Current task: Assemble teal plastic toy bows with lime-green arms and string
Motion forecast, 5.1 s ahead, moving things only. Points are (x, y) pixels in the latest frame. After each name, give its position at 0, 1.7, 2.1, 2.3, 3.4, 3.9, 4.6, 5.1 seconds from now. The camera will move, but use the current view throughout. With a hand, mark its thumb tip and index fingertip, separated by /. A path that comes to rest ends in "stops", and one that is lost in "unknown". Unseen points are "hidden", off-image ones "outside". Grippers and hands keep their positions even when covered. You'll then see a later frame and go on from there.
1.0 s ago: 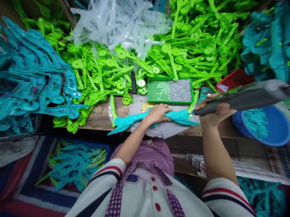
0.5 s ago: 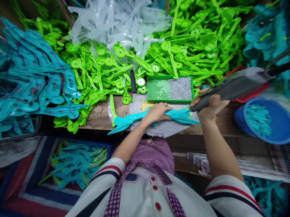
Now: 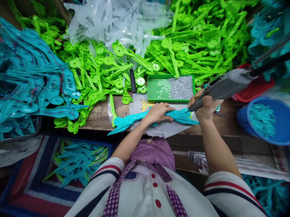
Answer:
grey electric screwdriver: (220, 90) (238, 82) (206, 94) (202, 95) (184, 60) (209, 53) (251, 112) (236, 110)
right hand: (204, 96)/(197, 97) (232, 84)/(201, 83) (196, 101)/(184, 98) (187, 103)/(181, 100) (175, 63)/(167, 67) (202, 56)/(187, 60) (234, 114)/(219, 107) (216, 114)/(209, 109)

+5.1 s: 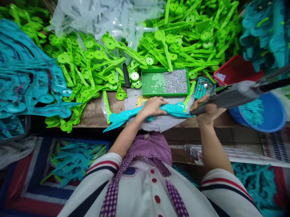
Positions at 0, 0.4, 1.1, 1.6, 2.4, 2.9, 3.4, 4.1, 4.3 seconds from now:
grey electric screwdriver: (227, 99) (238, 80) (151, 45) (108, 25) (108, 42) (109, 40) (116, 41) (114, 44) (111, 42)
left hand: (166, 113)/(168, 104) (175, 112)/(179, 91) (144, 38)/(158, 38) (117, 42)/(117, 25) (118, 55)/(110, 35) (114, 55)/(117, 44) (114, 53)/(130, 54) (122, 63)/(113, 43) (121, 65)/(112, 43)
right hand: (208, 104)/(202, 101) (226, 92)/(207, 88) (192, 116)/(190, 121) (215, 98)/(213, 102) unknown

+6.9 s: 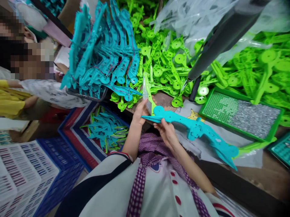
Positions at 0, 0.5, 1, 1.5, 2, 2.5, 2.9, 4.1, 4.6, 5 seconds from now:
teal toy bow with lime-green arms: (195, 128) (194, 128) (199, 137) (208, 125) (195, 124) (197, 122) (196, 119) (194, 125) (192, 124) (191, 124)
left hand: (147, 99)/(152, 96) (144, 97)/(147, 100) (143, 105)/(143, 101) (151, 100)/(147, 96) (212, 137)/(218, 129) (213, 133)/(218, 127) (215, 129)/(219, 122) (210, 135)/(215, 131) (228, 144)/(226, 142) (226, 144)/(226, 141)
right hand: (160, 119)/(155, 121) (162, 124)/(155, 126) outside/(271, 154) outside outside (272, 165)/(270, 165) (274, 173)/(268, 172) (256, 152)/(248, 156) (250, 149)/(247, 155) (273, 160)/(266, 160)

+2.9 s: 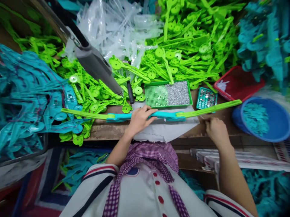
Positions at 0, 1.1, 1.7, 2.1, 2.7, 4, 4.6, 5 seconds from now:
teal toy bow with lime-green arms: (144, 116) (145, 121) (145, 121) (145, 121) (145, 122) (145, 119) (146, 122) (143, 120)
left hand: (156, 117)/(156, 110) (155, 124)/(157, 118) (170, 122)/(170, 121) (170, 124)/(170, 120) (170, 124)/(171, 121) (169, 122)/(170, 121) (170, 124)/(170, 122) (168, 121)/(168, 119)
right hand: (207, 123)/(206, 123) (184, 118)/(185, 124) (182, 118)/(184, 123) (193, 119)/(192, 120) (182, 121)/(186, 122) (186, 118)/(185, 121) (192, 120)/(193, 118) (255, 108)/(245, 104)

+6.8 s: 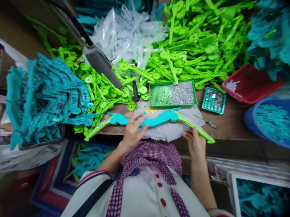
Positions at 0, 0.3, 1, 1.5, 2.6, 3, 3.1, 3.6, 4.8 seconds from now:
teal toy bow with lime-green arms: (143, 121) (141, 123) (140, 123) (139, 125) (139, 125) (139, 125) (139, 126) (147, 124) (149, 118)
small hammer with black grip: (134, 82) (134, 82) (134, 82) (134, 82) (140, 56) (133, 51) (161, 72) (195, 132) (232, 154)
left hand: (147, 127)/(147, 117) (113, 86)/(89, 74) (131, 100)/(121, 92) (137, 113)/(136, 107) (144, 112)/(146, 107) (149, 117)/(149, 109) (152, 126)/(154, 115) (168, 126)/(173, 114) (165, 121)/(173, 104)
right hand: (193, 129)/(190, 132) (168, 130)/(169, 134) (170, 96)/(167, 100) (164, 91)/(164, 95) (149, 57)/(148, 63) (152, 70)/(144, 78) (165, 87)/(159, 86) (192, 140)/(192, 140) (218, 141)/(220, 148)

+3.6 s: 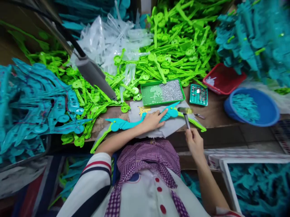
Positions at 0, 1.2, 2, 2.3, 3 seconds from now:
teal toy bow with lime-green arms: (143, 124) (145, 116) (149, 118) (149, 118) (146, 128)
small hammer with black grip: (188, 124) (220, 137) (249, 134) (242, 119) hidden
left hand: (163, 123)/(166, 111) (160, 117)/(165, 101) (180, 102)/(178, 109) (180, 99)/(178, 106) (152, 136)/(156, 120)
right hand: (186, 131)/(186, 132) (208, 128)/(211, 134) (228, 125)/(231, 132) (223, 114)/(228, 121) unknown

